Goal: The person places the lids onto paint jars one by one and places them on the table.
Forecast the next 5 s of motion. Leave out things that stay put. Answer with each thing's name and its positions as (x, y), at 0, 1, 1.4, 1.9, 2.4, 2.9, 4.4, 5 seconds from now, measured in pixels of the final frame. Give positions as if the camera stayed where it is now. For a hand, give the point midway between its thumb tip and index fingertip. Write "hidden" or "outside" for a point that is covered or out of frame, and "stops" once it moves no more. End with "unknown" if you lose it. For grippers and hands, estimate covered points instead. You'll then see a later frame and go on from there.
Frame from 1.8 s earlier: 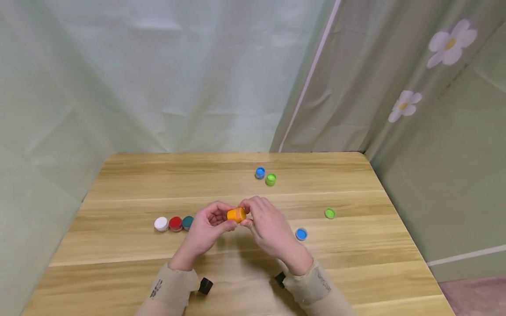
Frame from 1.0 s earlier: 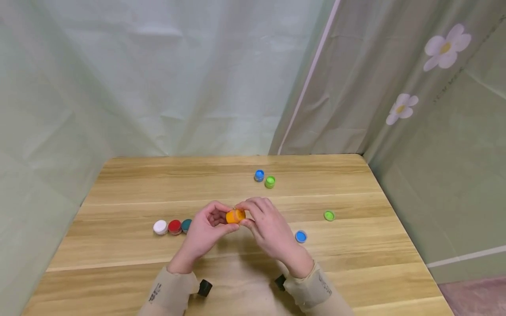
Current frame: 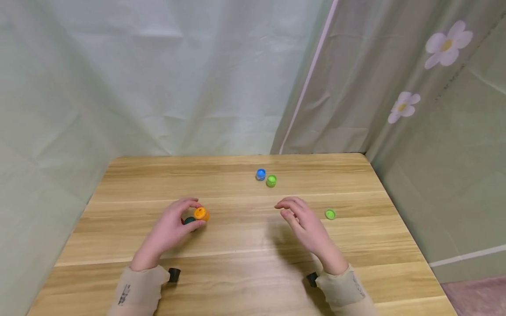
orange paint jar with lid: (202, 214) (203, 225) stops
blue paint jar: (261, 175) (261, 175) (261, 175) (261, 175) (261, 175) (261, 175) (256, 176) (236, 188)
left hand: (194, 216) (195, 227) (194, 223) (212, 208) (235, 192) (243, 181) (249, 176) (228, 188)
right hand: (270, 210) (279, 215) (284, 215) (295, 219) (304, 218) (302, 227) (295, 230) (295, 231)

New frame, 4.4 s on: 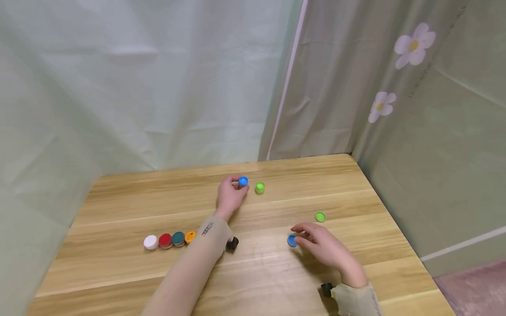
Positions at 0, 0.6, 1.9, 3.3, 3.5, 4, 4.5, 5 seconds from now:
blue paint jar: (243, 183) (220, 196) (202, 205) (219, 213) stops
blue jar lid: (293, 241) (291, 238) (288, 236) (233, 205) (228, 207) (229, 209) stops
left hand: (236, 183) (214, 197) (197, 207) (215, 214) stops
right hand: (284, 235) (284, 236) (277, 237) (221, 204) (217, 206) (218, 210) stops

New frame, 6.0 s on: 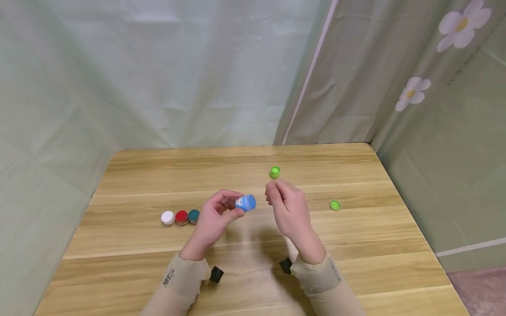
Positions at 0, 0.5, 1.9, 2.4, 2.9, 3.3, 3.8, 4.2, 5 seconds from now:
blue paint jar: (244, 204) (238, 200) (244, 207) (239, 200) (241, 204) (241, 204) (241, 204) (239, 205) (218, 204)
blue jar lid: (251, 203) (244, 198) (251, 208) (246, 201) (249, 203) (249, 203) (249, 203) (245, 203) (215, 202)
left hand: (235, 203) (229, 198) (236, 208) (230, 199) (233, 204) (234, 205) (233, 205) (233, 203) (215, 204)
right hand: (258, 191) (238, 197) (244, 207) (235, 202) (238, 204) (238, 204) (237, 204) (235, 205) (255, 202)

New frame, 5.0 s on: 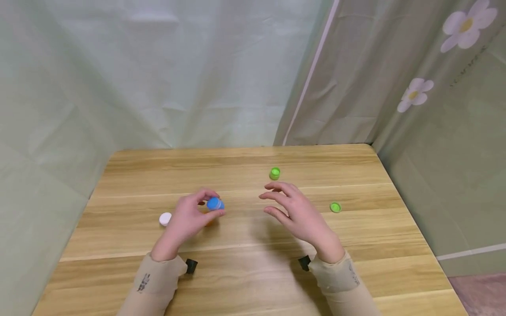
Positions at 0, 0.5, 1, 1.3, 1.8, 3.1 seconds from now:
blue paint jar: (217, 206) (220, 212) (219, 216) stops
blue jar lid: (213, 204) (219, 209) (219, 215) stops
left hand: (214, 206) (218, 216) (217, 221) (215, 219) (227, 206) (268, 174)
right hand: (254, 205) (258, 207) (257, 209) (260, 212) (282, 213) (326, 205)

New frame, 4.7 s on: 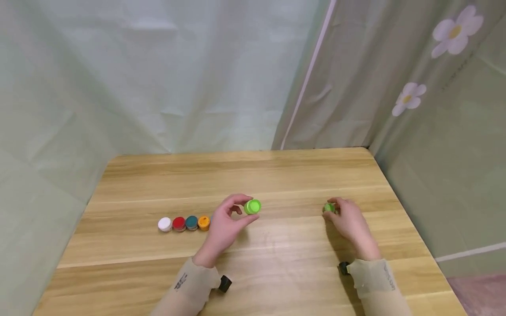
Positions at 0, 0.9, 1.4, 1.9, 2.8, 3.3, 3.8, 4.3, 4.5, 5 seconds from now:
lime green jar lid: (329, 207) (277, 195) (270, 198) (262, 204) (260, 206) (261, 207) (262, 209) (262, 210) (264, 211) (265, 214)
right hand: (318, 208) (263, 195) (257, 199) (251, 204) (250, 208) (253, 213) (260, 204) (253, 214) (255, 216) (261, 212)

